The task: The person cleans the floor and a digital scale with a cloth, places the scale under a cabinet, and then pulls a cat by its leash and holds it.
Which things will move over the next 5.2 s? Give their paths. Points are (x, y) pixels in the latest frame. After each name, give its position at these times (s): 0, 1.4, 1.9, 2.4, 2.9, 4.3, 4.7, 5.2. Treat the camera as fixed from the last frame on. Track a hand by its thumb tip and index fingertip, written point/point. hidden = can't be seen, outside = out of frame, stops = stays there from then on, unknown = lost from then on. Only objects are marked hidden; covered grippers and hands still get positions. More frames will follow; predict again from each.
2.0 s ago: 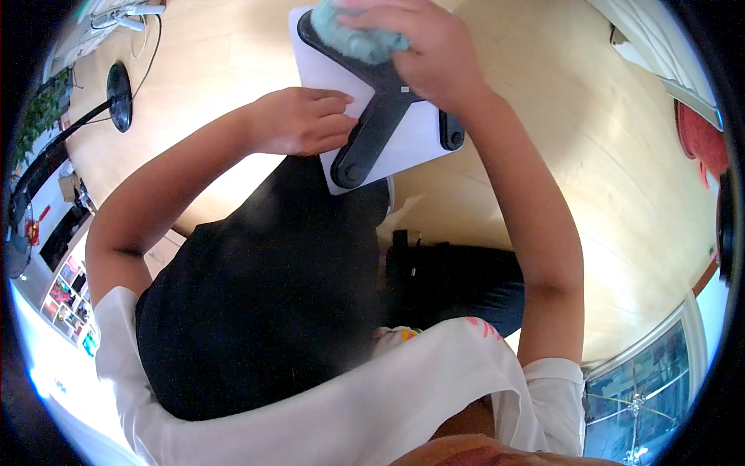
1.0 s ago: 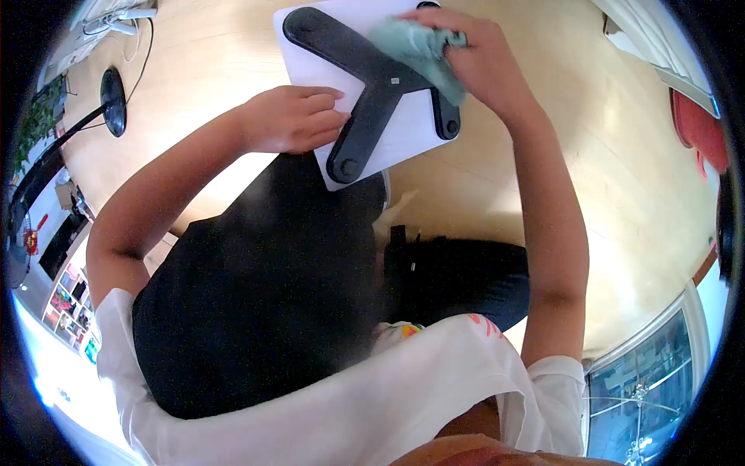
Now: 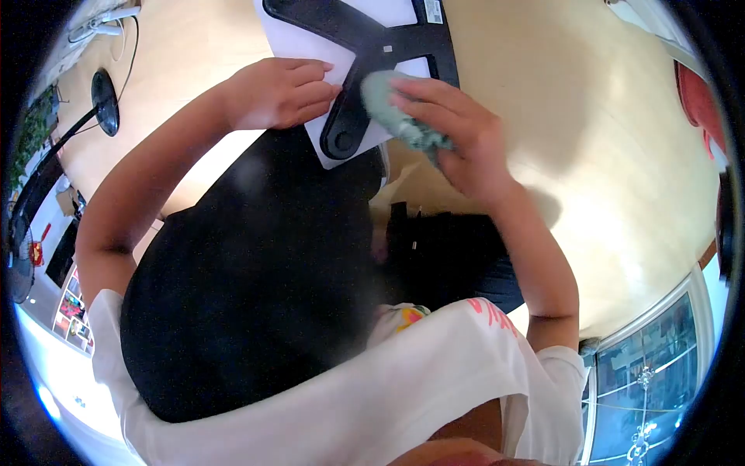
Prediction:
white digital scale: (363, 56) (311, 24) (241, 6) (191, 4) (160, 11) outside outside outside
light green cloth: (399, 111) (448, 14) outside outside outside (589, 153) (619, 233) (568, 274)
left hand: (312, 104)/(335, 91) (200, 99)/(217, 63) (167, 114)/(172, 73) (133, 110)/(119, 67) (117, 86)/(102, 83) outside outside outside
right hand: (432, 133)/(398, 106) (468, 44)/(441, 18) outside outside outside (599, 176)/(594, 147) (617, 234)/(624, 233) (567, 278)/(576, 283)

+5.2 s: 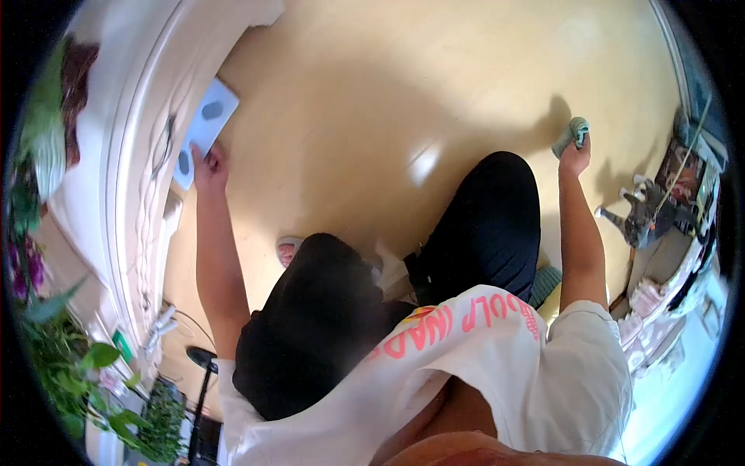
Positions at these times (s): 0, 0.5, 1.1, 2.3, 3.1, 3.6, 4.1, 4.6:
white digital scale: (207, 126) (207, 117) (222, 104) stops
light green cloth: (572, 135) (554, 78) (398, 99) (572, 141) (574, 200) (582, 169) (437, 110) (484, 95)
left hand: (191, 141)/(202, 144) (188, 134)/(204, 144) (337, 80)/(335, 74) (569, 115)/(562, 102) (481, 133)/(465, 136) (479, 110)/(462, 126) (449, 59)/(442, 68) (413, 76)/(410, 80)
right hand: (575, 139)/(586, 130) (553, 83)/(562, 70) (414, 113)/(401, 85) (573, 147)/(572, 127) (575, 205)/(585, 203) (580, 172)/(589, 166) (451, 132)/(424, 117) (489, 90)/(476, 74)

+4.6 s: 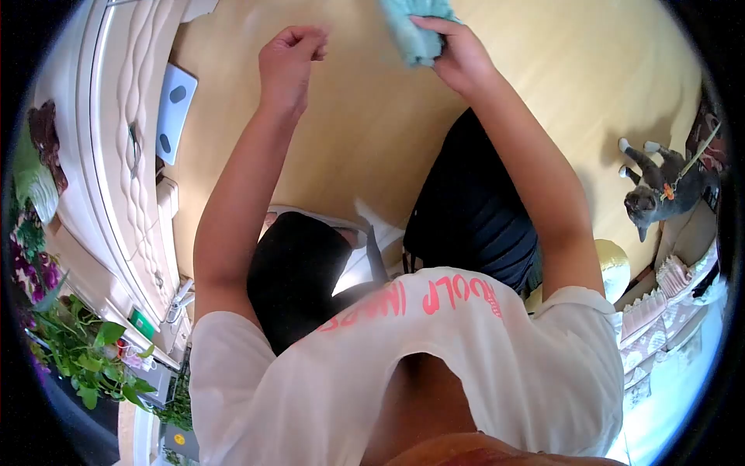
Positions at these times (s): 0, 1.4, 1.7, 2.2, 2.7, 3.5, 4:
light green cloth: (417, 26) (590, 112) (597, 134) (519, 51) (568, 149) (559, 151) hidden
left hand: (319, 27)/(321, 32) (406, 45)/(400, 53) (436, 59)/(435, 55) (431, 77)/(434, 69) (427, 74)/(425, 70) (433, 53)/(428, 50) (448, 61)/(438, 52)
right hand: (417, 18)/(405, 5) (591, 116)/(601, 113) (598, 136)/(609, 138) (533, 75)/(538, 52) (551, 153)/(579, 150) (549, 150)/(566, 149) (552, 153)/(571, 157)

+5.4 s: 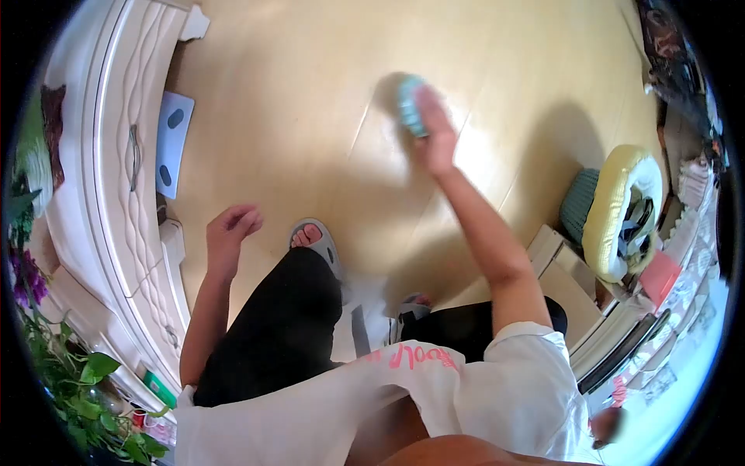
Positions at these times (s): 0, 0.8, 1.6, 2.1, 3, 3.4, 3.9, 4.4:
light green cloth: (412, 105) (368, 96) (327, 112) (452, 149) (390, 162) (498, 128) hidden hidden
left hand: (249, 212)/(253, 209) (222, 233)/(226, 249) (223, 229)/(230, 248) (232, 250)/(239, 255) (238, 235)/(243, 244) (210, 229)/(209, 239) (194, 261)/(185, 265) (368, 10)/(365, 17)
right hand: (419, 120)/(428, 91) (384, 106)/(375, 81) (351, 132)/(334, 101) (439, 168)/(461, 145) (392, 164)/(398, 145) (528, 132)/(515, 117) unknown

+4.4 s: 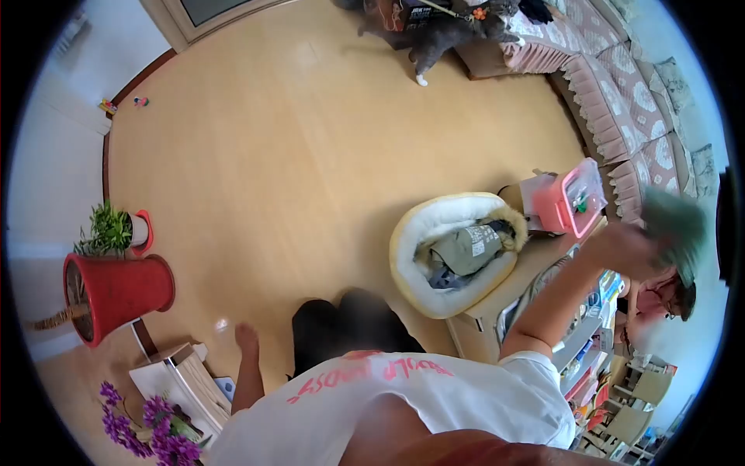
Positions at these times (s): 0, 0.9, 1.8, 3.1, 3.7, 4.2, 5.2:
light green cloth: (673, 231) (331, 176) (331, 176) (324, 195) (362, 192) (270, 323) (278, 324)
left hand: (247, 324)/(249, 328) (315, 138)/(314, 138) (315, 136)/(314, 139) (272, 192)/(272, 190) (265, 400)/(270, 404) (272, 394)/(274, 394) (280, 392)/(286, 394)
right hand: (635, 217)/(655, 224) (386, 27)/(384, 20) (354, 189)/(355, 177) (328, 217)/(326, 197) (366, 195)/(373, 182) (280, 323)/(266, 317) (287, 324)/(273, 326)

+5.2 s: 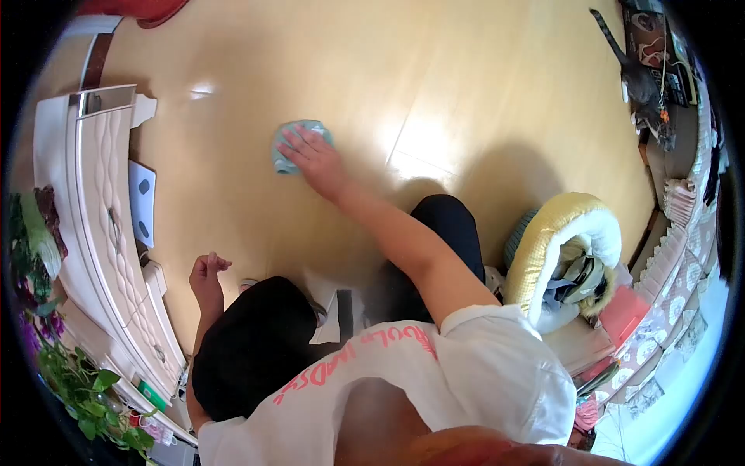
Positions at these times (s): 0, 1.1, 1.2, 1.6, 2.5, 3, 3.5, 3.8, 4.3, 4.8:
light green cloth: (300, 146) (264, 181) (257, 193) (283, 178) (346, 113) (344, 114) (342, 115) (345, 113) stops
left hand: (212, 253)/(219, 262) (197, 245)/(202, 244) (199, 244)/(203, 242) (196, 225)/(201, 229) (220, 206)/(216, 195) (243, 227)/(241, 211) (199, 241)/(195, 240) (222, 235)/(211, 229) (218, 241)/(217, 239) (187, 277)/(196, 281)
right hand: (309, 155)/(287, 141) (258, 185)/(258, 167) (252, 194)/(252, 180) (279, 181)/(279, 168) (344, 128)/(348, 101) (344, 130)/(346, 102) (341, 128)/(345, 104) (342, 128)/(347, 102) (337, 126)/(350, 102) (344, 126)/(351, 101)

